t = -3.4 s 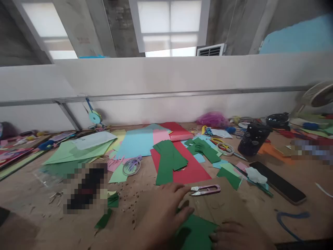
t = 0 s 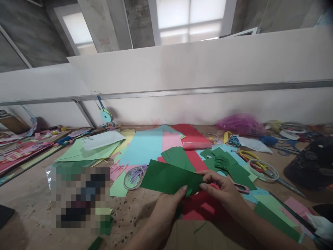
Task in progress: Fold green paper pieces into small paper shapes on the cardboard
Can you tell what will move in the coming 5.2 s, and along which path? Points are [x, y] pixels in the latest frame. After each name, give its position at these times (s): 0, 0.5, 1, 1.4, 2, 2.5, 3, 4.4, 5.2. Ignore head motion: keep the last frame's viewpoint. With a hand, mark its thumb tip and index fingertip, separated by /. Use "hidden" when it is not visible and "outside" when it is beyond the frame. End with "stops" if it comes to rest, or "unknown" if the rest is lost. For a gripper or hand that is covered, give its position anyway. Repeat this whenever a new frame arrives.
dark green paper piece: [171, 179] [172, 181] [170, 179] [181, 203] [181, 213] [191, 218] [192, 222] [194, 224] [200, 222]
right hand: [202, 184]/[205, 189] [202, 182]/[207, 188] [206, 187]/[206, 179] [236, 235]/[238, 232] outside/[240, 236] outside outside/[241, 249] outside outside

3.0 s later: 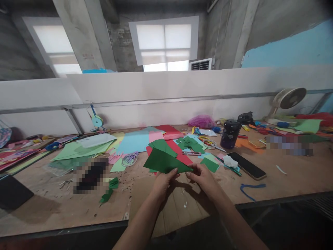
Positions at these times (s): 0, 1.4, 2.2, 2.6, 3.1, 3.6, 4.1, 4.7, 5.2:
dark green paper piece: [165, 160] [166, 161] [169, 158] [169, 158] [172, 158] [170, 158] [178, 157] [180, 164] [191, 171]
left hand: [179, 168]/[177, 166] [180, 169]/[179, 168] [183, 171]/[181, 171] [184, 171]/[182, 170] [185, 173]/[182, 175] [183, 172]/[180, 171] [179, 170]/[177, 169] [182, 169]/[181, 167] [185, 179]/[182, 174]
right hand: [187, 171]/[187, 167] [191, 170]/[192, 176] [192, 170]/[193, 177] [192, 169]/[193, 176] [187, 175]/[186, 176] [194, 169]/[194, 172] [190, 173]/[194, 178] [188, 175]/[191, 181] [188, 173]/[186, 166]

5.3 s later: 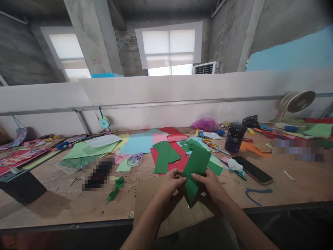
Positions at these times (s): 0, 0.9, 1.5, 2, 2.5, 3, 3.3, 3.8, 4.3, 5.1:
dark green paper piece: [195, 174] [194, 182] [197, 182] [194, 170] [197, 168] [200, 171] [200, 171] [192, 161] [191, 160] [190, 159]
left hand: [189, 179]/[185, 177] [187, 176]/[184, 180] [187, 174]/[185, 181] [183, 167]/[180, 174] [185, 169]/[183, 174] [188, 172]/[187, 177] [190, 175]/[186, 181] [186, 171]/[182, 177] stops
right hand: [192, 175]/[190, 169] [199, 174]/[197, 172] [198, 175]/[196, 174] [196, 173]/[193, 166] [196, 169]/[193, 171] [195, 171]/[192, 171] [196, 170]/[194, 169] [194, 172]/[195, 173] [193, 173]/[192, 173] [191, 174]/[191, 173]

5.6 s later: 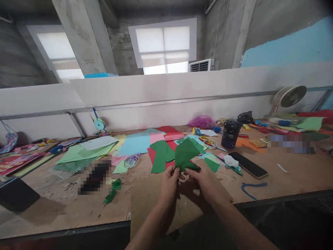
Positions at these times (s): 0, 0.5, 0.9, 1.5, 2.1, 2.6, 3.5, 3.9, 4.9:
dark green paper piece: [186, 156] [186, 155] [185, 155] [187, 156] [187, 158] [195, 167] [194, 170] [190, 172] [188, 179]
left hand: [181, 167]/[180, 174] [182, 168]/[182, 175] [182, 167]/[182, 176] [184, 170]/[184, 175] [182, 172]/[180, 181] [181, 173]/[183, 184] [190, 177]/[191, 176] [186, 177]/[184, 182] [180, 183]/[174, 189]
right hand: [187, 169]/[187, 167] [184, 170]/[184, 168] [195, 167]/[196, 171] [185, 172]/[184, 171] [191, 171]/[191, 165] unknown

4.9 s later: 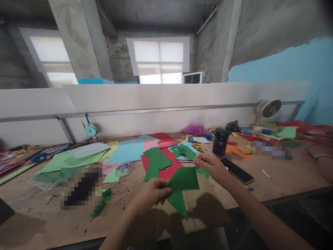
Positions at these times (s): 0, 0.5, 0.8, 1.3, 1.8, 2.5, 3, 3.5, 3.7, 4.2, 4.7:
dark green paper piece: [181, 186] [182, 172] [184, 173] [183, 173] [182, 173] [181, 175] [182, 177] [178, 175] [179, 175] [174, 176] [173, 175]
left hand: [173, 190]/[167, 196] [178, 179]/[175, 187] [175, 181]/[172, 190] [177, 182]/[174, 190] [181, 184]/[178, 190] [179, 184]/[179, 189] [174, 182]/[179, 183] [168, 179]/[163, 172] [169, 180]/[165, 174] [171, 182]/[169, 180] [171, 183]/[169, 180]
right hand: [194, 161]/[195, 167] [180, 176]/[179, 178] unknown

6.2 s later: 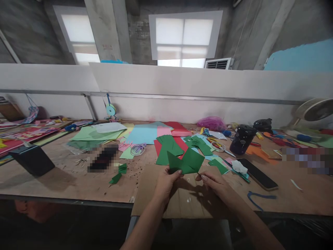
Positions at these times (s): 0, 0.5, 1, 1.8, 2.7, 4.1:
dark green paper piece: [186, 163] [187, 164] [187, 165] [188, 166] [191, 168] [193, 170]
left hand: [183, 171]/[180, 167] [185, 171]/[182, 167] [185, 172]/[181, 167] [186, 173]/[185, 168] [188, 175]/[187, 172] [191, 179]/[190, 176]
right hand: [202, 176]/[198, 181] [203, 175]/[198, 182] [202, 175]/[198, 182] [201, 174]/[198, 183] [201, 174]/[207, 187] unknown

